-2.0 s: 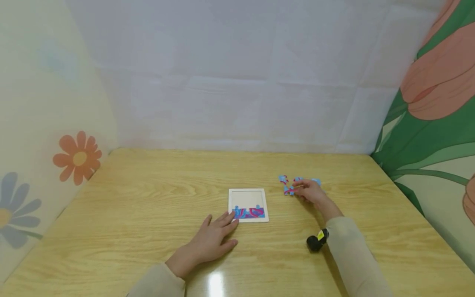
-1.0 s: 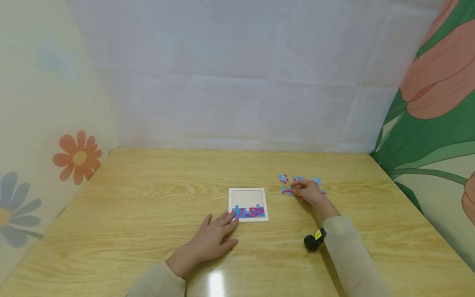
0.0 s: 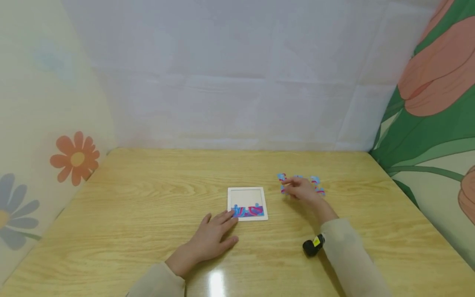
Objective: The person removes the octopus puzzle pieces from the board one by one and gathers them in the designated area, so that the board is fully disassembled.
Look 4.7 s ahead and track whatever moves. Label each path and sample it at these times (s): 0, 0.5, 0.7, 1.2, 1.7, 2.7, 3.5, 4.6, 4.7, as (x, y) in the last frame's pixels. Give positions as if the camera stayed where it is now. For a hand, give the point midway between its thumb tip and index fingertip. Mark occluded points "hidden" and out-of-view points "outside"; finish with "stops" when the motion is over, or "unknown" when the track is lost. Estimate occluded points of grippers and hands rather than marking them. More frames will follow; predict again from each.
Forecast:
magenta and blue corner puzzle piece: (258, 210) (258, 210) (258, 210) (258, 210) (258, 211) (258, 210) (259, 210) (264, 207) (267, 205)
right hand: (267, 186) (252, 197) (249, 202) (247, 208) (246, 210) (246, 210) (247, 207) (252, 203) (254, 202)

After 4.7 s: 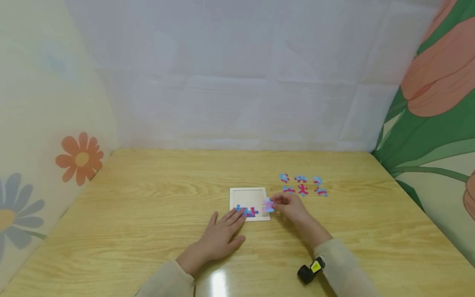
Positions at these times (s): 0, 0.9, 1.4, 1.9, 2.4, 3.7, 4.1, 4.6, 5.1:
magenta and blue corner puzzle piece: (269, 205) (299, 201) (315, 203) (327, 202) (330, 205) (327, 206) stops
right hand: (256, 202) (286, 198) (301, 199) (311, 199) (315, 200) (314, 199) (315, 199) (314, 197) (291, 192)

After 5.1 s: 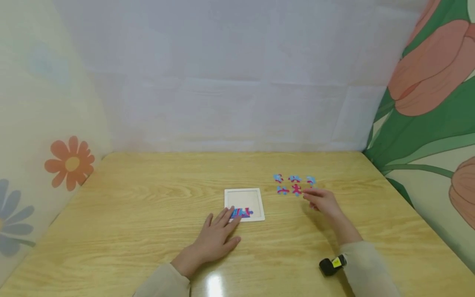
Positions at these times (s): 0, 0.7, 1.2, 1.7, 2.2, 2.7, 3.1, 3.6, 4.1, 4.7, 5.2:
purple, pink and blue edge puzzle piece: (245, 213) (245, 213) (245, 213) (245, 213) (245, 213) (245, 212) (245, 212) (245, 212) (247, 210) (251, 205) (268, 202)
right hand: (285, 192) (250, 196) (239, 204) (235, 209) (234, 211) (234, 210) (234, 208) (235, 209) (237, 206) (242, 202) (257, 198)

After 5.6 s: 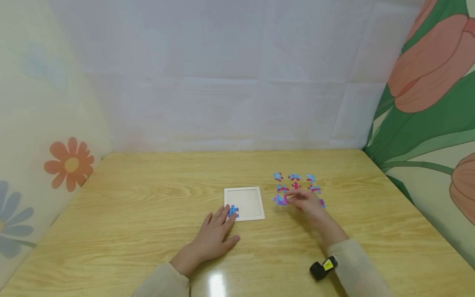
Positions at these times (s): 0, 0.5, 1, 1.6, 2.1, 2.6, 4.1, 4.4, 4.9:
purple, pink and blue edge puzzle piece: (281, 200) (297, 198) (302, 200) (301, 202) stops
right hand: (271, 196) (287, 195) (293, 196) (291, 197) (292, 198) (292, 198) (251, 196) (240, 199) (225, 205)

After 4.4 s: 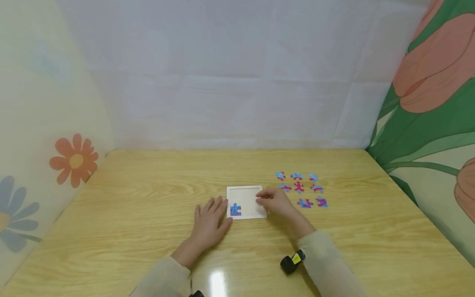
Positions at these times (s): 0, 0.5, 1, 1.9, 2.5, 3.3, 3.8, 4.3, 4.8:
blue and purple corner puzzle piece: (235, 210) (235, 210) (235, 210) (236, 209) (240, 207) (268, 201) (280, 197) (285, 198) (287, 200)
right hand: (242, 197) (227, 203) (224, 208) (225, 206) (230, 202) (255, 197) (268, 193) (273, 193) (274, 195)

